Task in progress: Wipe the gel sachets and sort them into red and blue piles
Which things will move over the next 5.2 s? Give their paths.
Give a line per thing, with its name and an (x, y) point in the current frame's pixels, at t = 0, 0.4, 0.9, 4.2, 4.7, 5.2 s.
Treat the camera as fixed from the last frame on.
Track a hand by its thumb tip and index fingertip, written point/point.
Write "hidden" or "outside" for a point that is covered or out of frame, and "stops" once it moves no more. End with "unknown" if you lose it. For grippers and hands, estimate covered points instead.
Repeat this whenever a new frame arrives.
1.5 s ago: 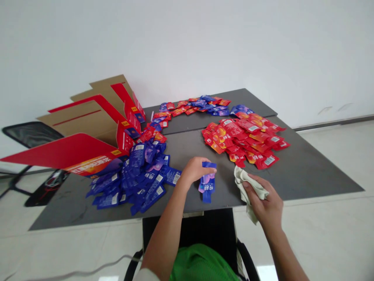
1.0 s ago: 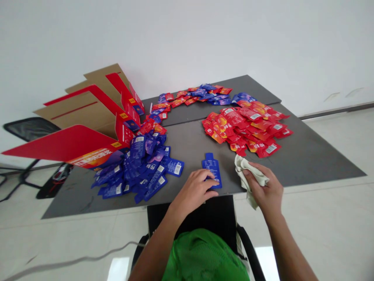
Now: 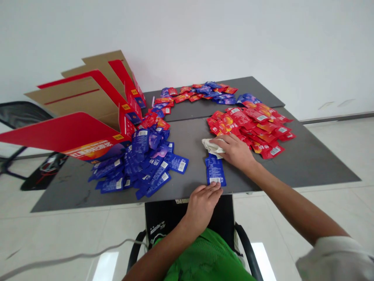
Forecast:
white cloth: (213, 147) (213, 167) (215, 175) hidden hidden (252, 176)
left hand: (218, 195)/(224, 191) (219, 195)/(223, 191) (219, 194)/(223, 194) (105, 159)/(111, 162) (151, 179)/(156, 177) (238, 220)/(234, 205)
right hand: (218, 152)/(210, 143) (217, 175)/(210, 166) (221, 177)/(212, 167) unknown

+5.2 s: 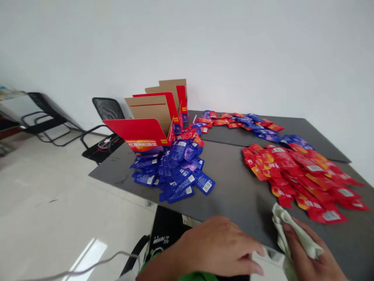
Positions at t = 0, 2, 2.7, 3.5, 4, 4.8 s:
white cloth: (290, 234) hidden (287, 229) (288, 233) (272, 210) (238, 203)
blue gel sachet: hidden hidden (285, 151) (240, 203) (241, 204) (241, 199)
left hand: outside/(263, 259) (274, 144)/(273, 139) (284, 137)/(278, 144) (237, 203)/(232, 181) (246, 254)/(253, 241) (242, 242)/(247, 240)

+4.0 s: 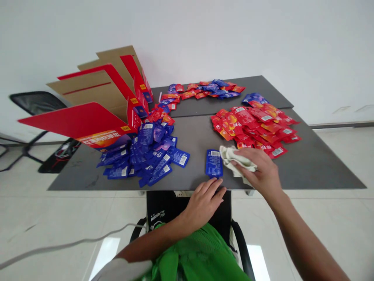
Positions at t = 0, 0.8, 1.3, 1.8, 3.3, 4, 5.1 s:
white cloth: (235, 161) (211, 165) (213, 145) (211, 141) (223, 141) (252, 174) (252, 171)
left hand: (222, 200)/(225, 189) (217, 193)/(222, 190) (217, 191)/(221, 189) (218, 190)/(221, 189) (219, 186)/(221, 185) (222, 161)/(218, 151) (227, 185)/(223, 175)
right hand: (235, 164)/(233, 154) (219, 168)/(209, 160) (220, 149)/(211, 139) (217, 145)/(210, 138) (225, 144)/(223, 133) (249, 169)/(254, 163) (252, 165)/(257, 160)

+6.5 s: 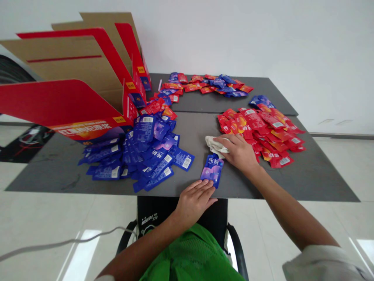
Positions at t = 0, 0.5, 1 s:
white cloth: (216, 145) (211, 150) (210, 176)
right hand: (220, 150)/(215, 140) (216, 155)/(210, 147) (216, 182)/(206, 173)

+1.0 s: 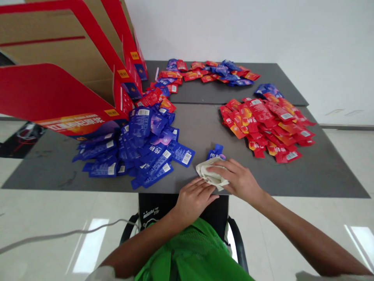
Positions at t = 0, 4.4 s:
left hand: (218, 195)/(216, 189) (252, 251)/(243, 246)

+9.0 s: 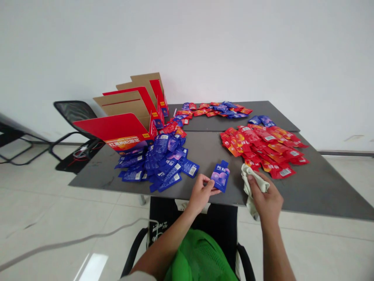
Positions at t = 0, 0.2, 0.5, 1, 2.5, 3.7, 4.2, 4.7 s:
white cloth: (252, 186) (252, 185) (252, 185) (229, 182) (219, 189) (262, 192) (261, 193) (222, 187)
left hand: (218, 178)/(209, 183) (219, 180)/(211, 184) (219, 193)/(216, 183) (226, 208)/(228, 202) (222, 204)/(225, 204) (228, 173)/(226, 168) (219, 194)/(226, 193) (221, 214)/(224, 209)
right hand: (250, 177)/(255, 173) (250, 177)/(255, 173) (249, 177)/(254, 173) (232, 186)/(229, 176) (226, 194)/(217, 184) (260, 187)/(263, 181) (259, 187)/(262, 181) (229, 191)/(221, 181)

